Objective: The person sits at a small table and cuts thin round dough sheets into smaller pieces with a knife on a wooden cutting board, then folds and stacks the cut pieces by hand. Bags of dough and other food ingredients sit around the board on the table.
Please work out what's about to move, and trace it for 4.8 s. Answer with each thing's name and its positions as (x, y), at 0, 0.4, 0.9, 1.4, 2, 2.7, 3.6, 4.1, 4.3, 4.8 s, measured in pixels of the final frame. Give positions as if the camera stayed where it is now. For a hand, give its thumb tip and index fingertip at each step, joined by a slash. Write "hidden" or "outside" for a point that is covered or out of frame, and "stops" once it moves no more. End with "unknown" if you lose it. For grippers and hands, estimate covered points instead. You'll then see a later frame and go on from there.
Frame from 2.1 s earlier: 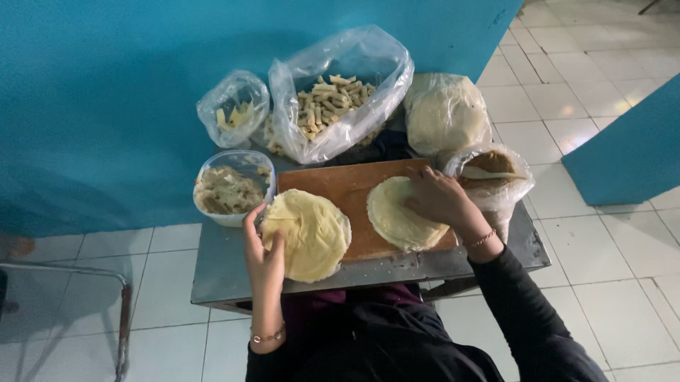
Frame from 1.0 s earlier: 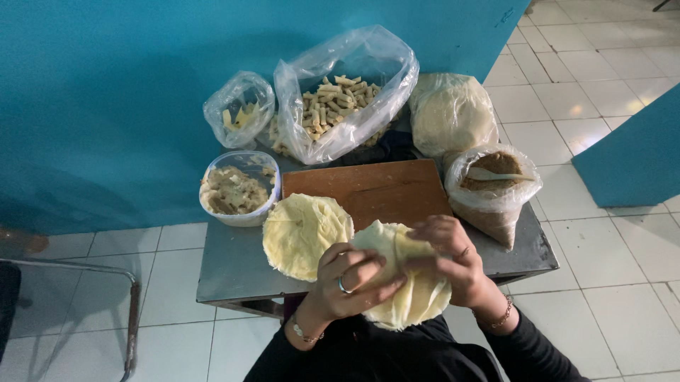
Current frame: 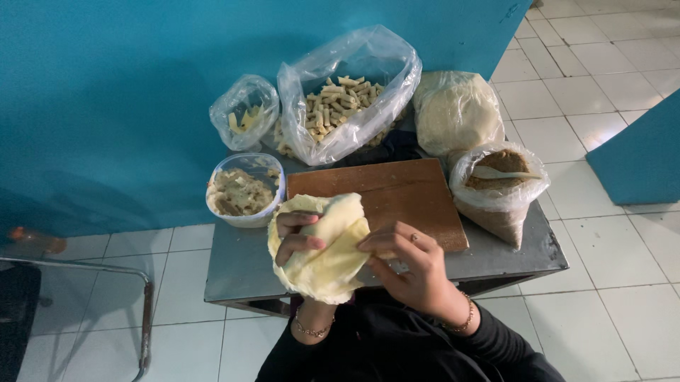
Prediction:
thin pale dough sheets: (327, 253) (340, 263) (344, 284) (354, 318) (391, 246) (391, 214) (398, 211) (393, 210) (408, 211) (409, 208)
left hand: (358, 244)/(325, 243) (347, 256)/(332, 245) (323, 283)/(328, 283) (363, 327)/(356, 325) (389, 240)/(387, 216) (373, 206)/(363, 195) (372, 201)/(367, 188) (405, 230)/(390, 181) (409, 244)/(388, 184) (417, 236)/(390, 182)
right hand: (369, 258)/(366, 246) (361, 245)/(357, 212) (373, 255)/(372, 244) (377, 278)/(374, 262) (384, 277)/(402, 222) (402, 197)/(408, 188) (409, 194)/(430, 185) (395, 218)/(398, 181) (402, 164)/(398, 155) (371, 162)/(369, 145)

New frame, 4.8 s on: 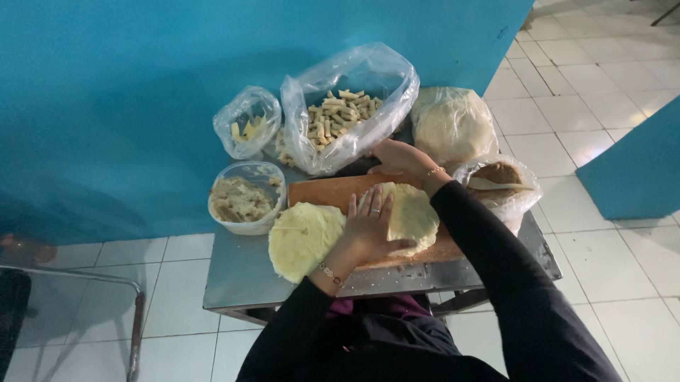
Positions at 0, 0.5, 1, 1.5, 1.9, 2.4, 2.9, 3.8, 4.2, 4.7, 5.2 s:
thin pale dough sheets: (406, 219) (396, 219) (396, 219) (393, 223) (390, 223) (389, 222) (391, 221) (392, 220) (391, 219) (393, 219) (397, 220)
black-handled knife: hidden (426, 184) (425, 207) (405, 217) (402, 221) (396, 215) (406, 223) (419, 236) (427, 241) (449, 259) (464, 277)
left hand: (414, 247)/(388, 193) (380, 244)/(362, 220) (367, 202)/(384, 177) (371, 218)/(398, 201) (369, 225)/(394, 204) (365, 226)/(391, 201) (368, 225)/(393, 200) (368, 224)/(396, 201) (369, 224)/(396, 202) (368, 224)/(396, 203) (384, 222)/(402, 209)
right hand: (369, 173)/(367, 156) (437, 205)/(440, 174) (444, 220)/(448, 200) (421, 240)/(420, 212) (407, 239)/(403, 208) (409, 241)/(399, 215) (425, 253)/(417, 220) (444, 269)/(436, 233) (456, 281)/(446, 243) (474, 296)/(464, 257) (483, 308)/(472, 268)

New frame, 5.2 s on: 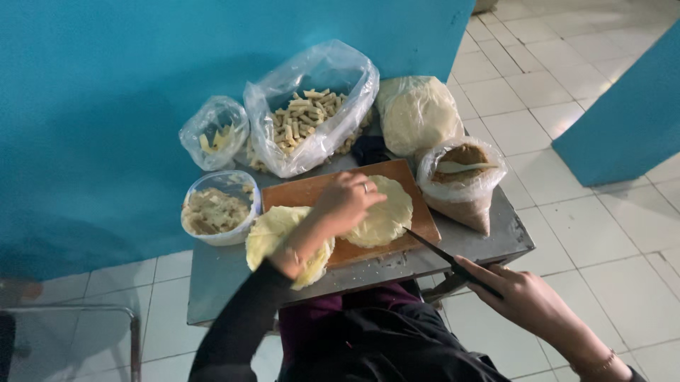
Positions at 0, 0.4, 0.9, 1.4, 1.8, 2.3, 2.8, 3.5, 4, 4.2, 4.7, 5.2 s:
thin pale dough sheets: (378, 212) (372, 204) (372, 203) (367, 198) (365, 192) (398, 222) (387, 193) (384, 201) (389, 204) (390, 203) (390, 186) (388, 193)
black-handled knife: (447, 259) (445, 260) (442, 256) (443, 256) (473, 216) (426, 179) (426, 161) (404, 175) (410, 189) (413, 192) (378, 196) (390, 172)
left hand: (366, 215)/(382, 200) (396, 240)/(385, 215) (375, 215)/(368, 214) (336, 183)/(331, 184) (341, 172)/(340, 160) (386, 190)/(405, 187) (351, 175)/(364, 174) (346, 185)/(359, 185) (363, 204)/(373, 190) (368, 210)/(380, 194) (373, 196)/(374, 191) (376, 201)/(381, 185)
right hand: (469, 287)/(455, 250) (468, 278)/(454, 247) (462, 276)/(450, 238) (459, 276)/(446, 240) (475, 252)/(467, 249) (424, 224)/(384, 220) (412, 197)/(423, 191) (403, 213)/(413, 199) (418, 217)/(430, 197) (405, 221)/(418, 204) (382, 222)/(393, 199) (405, 205)/(411, 182)

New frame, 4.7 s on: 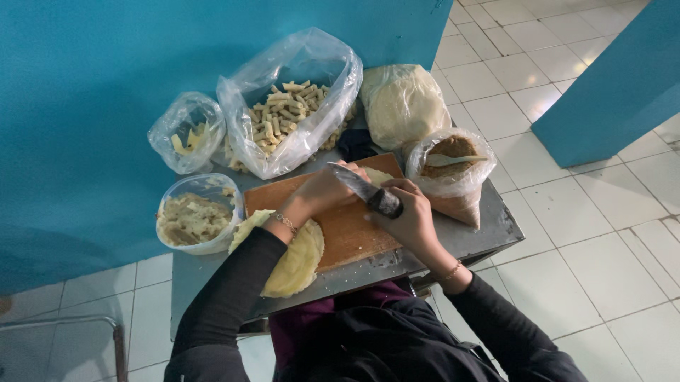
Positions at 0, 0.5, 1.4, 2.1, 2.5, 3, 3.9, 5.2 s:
thin pale dough sheets: (377, 180) (375, 187) (351, 192) (353, 202) (359, 201) (360, 203) (360, 202) (360, 197)
black-handled knife: (365, 191) (376, 166) (371, 235) (410, 215) (388, 231) (371, 214) (363, 208) (362, 201)
left hand: (360, 191)/(360, 186) (363, 195)/(367, 179) (321, 209)/(325, 207) (342, 205)/(356, 181) (342, 207)/(362, 168) (334, 206)/(362, 190) (342, 206)/(364, 195) (343, 194)/(361, 190)
right hand: (370, 218)/(380, 194) (393, 199)/(398, 175) (390, 197)/(373, 187) (441, 225)/(423, 220) (401, 258)/(398, 216) (382, 245)/(381, 204) (377, 242)/(374, 209) (377, 233)/(371, 202)

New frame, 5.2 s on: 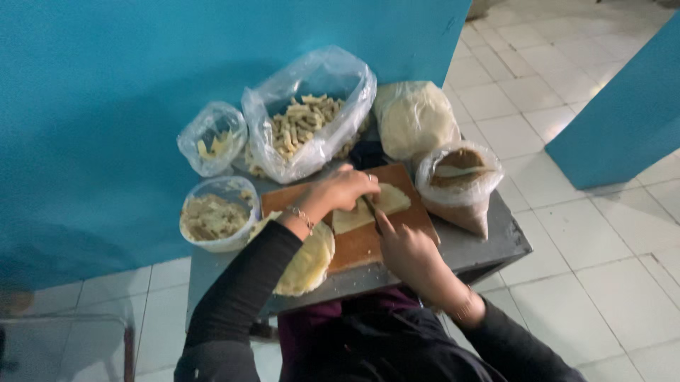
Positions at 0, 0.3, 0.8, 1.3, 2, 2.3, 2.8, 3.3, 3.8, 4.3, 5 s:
black-handled knife: (373, 211) (374, 211) (375, 218) (381, 226) (414, 265) (384, 222) (371, 211) (376, 217) (403, 258) (430, 260) (411, 221)
left hand: (354, 204)/(372, 201) (354, 200)/(372, 198) (354, 204)/(375, 200) (354, 209)/(374, 199) (354, 195)/(375, 187) (354, 202)/(373, 195) (352, 204)/(372, 196) (350, 207)/(369, 196) (355, 191)/(357, 181) (356, 210)/(336, 197) (349, 204)/(341, 179)
right hand: (387, 243)/(381, 212) (382, 241)/(381, 211) (386, 250)/(386, 226) (391, 258)/(390, 225) (427, 292)/(420, 252) (395, 248)/(392, 214) (378, 235)/(380, 205) (386, 250)/(385, 219) (424, 297)/(418, 255) (445, 282)/(432, 240) (418, 240)/(416, 207)

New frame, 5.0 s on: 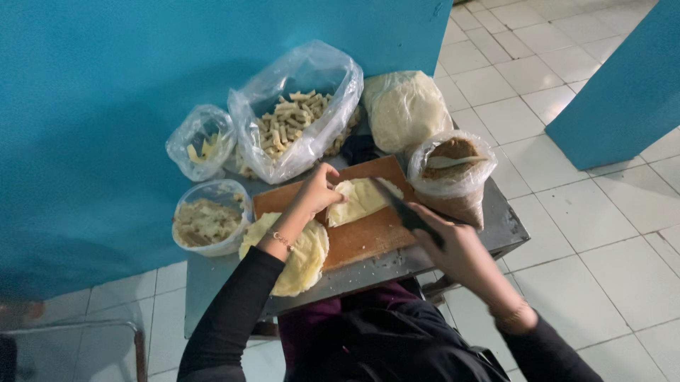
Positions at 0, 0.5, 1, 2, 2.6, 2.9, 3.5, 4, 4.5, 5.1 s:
thin pale dough sheets: (361, 201) (328, 202) (329, 206) (331, 208) (329, 209) (318, 203) (373, 193) stops
black-handled knife: (406, 214) (383, 209) (362, 212) (355, 204) (358, 210) (362, 210) (355, 253) (357, 259) (360, 263) (377, 243)
left hand: (346, 199)/(337, 175) (327, 195)/(328, 177) (327, 198)/(326, 182) (330, 199)/(331, 183) (327, 202)/(328, 186) (317, 198)/(319, 180) (375, 184)/(390, 178) (385, 189)/(398, 186) (379, 182)/(403, 165) (308, 273)/(306, 240)
right hand: (414, 233)/(409, 200) (391, 226)/(390, 199) (374, 240)/(373, 209) (379, 250)/(374, 214) (375, 252)/(373, 215) (377, 249)/(375, 220) (374, 287)/(369, 248) (372, 291)/(366, 251) (373, 290)/(368, 250) (390, 272)/(390, 229)

